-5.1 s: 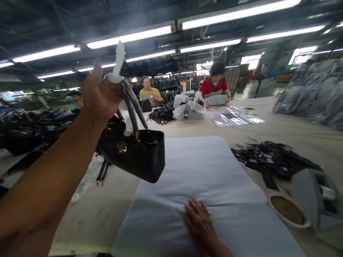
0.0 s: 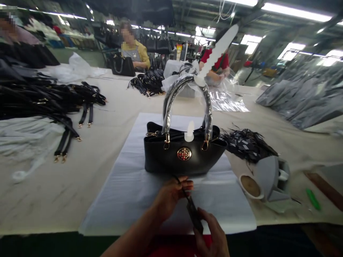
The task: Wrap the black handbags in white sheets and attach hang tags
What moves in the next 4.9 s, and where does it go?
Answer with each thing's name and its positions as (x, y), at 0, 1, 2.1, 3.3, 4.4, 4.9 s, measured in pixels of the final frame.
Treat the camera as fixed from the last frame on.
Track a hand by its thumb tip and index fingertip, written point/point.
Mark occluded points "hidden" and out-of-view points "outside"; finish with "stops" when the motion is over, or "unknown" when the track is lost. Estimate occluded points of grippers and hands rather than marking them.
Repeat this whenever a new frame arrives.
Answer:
black hang tag with string: (195, 214) (191, 218) (181, 213) (183, 165) (171, 178) (177, 149)
left hand: (184, 186)/(188, 178) (171, 183)/(173, 173) (184, 187)/(188, 189) (164, 132)/(167, 134) (156, 165)/(153, 169) (158, 171)/(156, 166)
right hand: (199, 227)/(199, 211) (196, 229)/(196, 215) (179, 206)/(181, 186) (173, 137)/(172, 138) (166, 173)/(167, 162) (171, 164)/(171, 156)

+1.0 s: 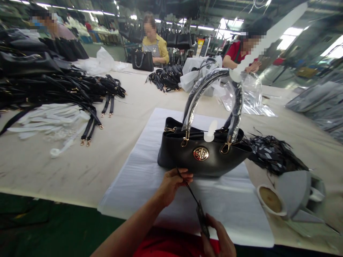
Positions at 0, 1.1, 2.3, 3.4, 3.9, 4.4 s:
black hang tag with string: (202, 219) (193, 212) (200, 164) (187, 176) (196, 147) (192, 139)
left hand: (185, 180)/(187, 171) (199, 187)/(203, 190) (183, 129)/(186, 131) (173, 161)/(169, 164) (174, 166)/(172, 162) (173, 158)/(176, 158)
right hand: (206, 231)/(207, 217) (191, 205)/(194, 185) (193, 134)/(191, 136) (183, 170)/(183, 160) (189, 162)/(189, 154) (180, 147)/(185, 147)

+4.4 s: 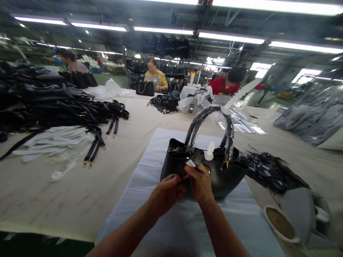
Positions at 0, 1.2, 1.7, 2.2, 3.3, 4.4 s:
black hang tag with string: (195, 159) (192, 158) (189, 161) (185, 167) (183, 181) (184, 185)
left hand: (179, 178)/(182, 178) (165, 160)/(170, 164) unknown
right hand: (185, 167)/(189, 166) (183, 164)/(187, 164) (183, 164)/(185, 155) (183, 178)/(182, 174) (192, 172)/(193, 171) (200, 165)/(197, 165)

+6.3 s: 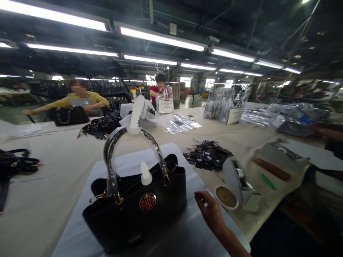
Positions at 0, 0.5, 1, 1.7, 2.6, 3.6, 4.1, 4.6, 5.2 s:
white wrapping sheet: (161, 236) (161, 236) (161, 236) (161, 236) (161, 235) (167, 238) (169, 239) (168, 246) (167, 231)
right hand: (196, 195)/(193, 194) (190, 190)/(186, 186) (216, 196)/(219, 196) outside outside outside outside outside (170, 203)/(162, 206)

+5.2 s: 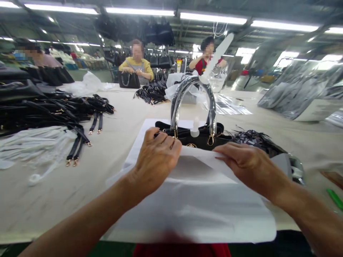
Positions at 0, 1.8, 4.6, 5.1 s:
white wrapping sheet: (193, 182) (194, 159) (185, 141) (194, 141)
left hand: (170, 143)/(175, 149) (200, 145)/(195, 136) unknown

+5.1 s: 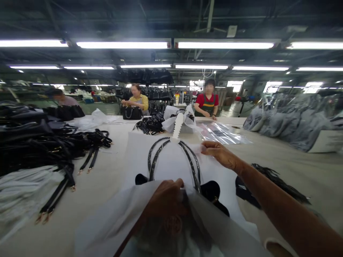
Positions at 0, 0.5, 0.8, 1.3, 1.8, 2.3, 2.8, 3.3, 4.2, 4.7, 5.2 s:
white wrapping sheet: (180, 196) (171, 201) (171, 202) (171, 206) (166, 213) (167, 210) (169, 216) (167, 218) (165, 212) stops
left hand: (184, 210)/(182, 194) (174, 187)/(180, 190) (173, 183)/(179, 165) (175, 180)/(173, 160) (174, 180)/(167, 162) (188, 210)/(184, 185) (177, 201)/(178, 207) (160, 221)/(164, 212) (169, 234)/(180, 226) stops
right hand: (202, 153)/(200, 153) (186, 159)/(186, 164) (183, 168)/(185, 169) (206, 151)/(206, 148) (174, 172)/(172, 171) (166, 169)/(170, 168) (167, 207)/(167, 207) (169, 228)/(166, 226) outside unknown

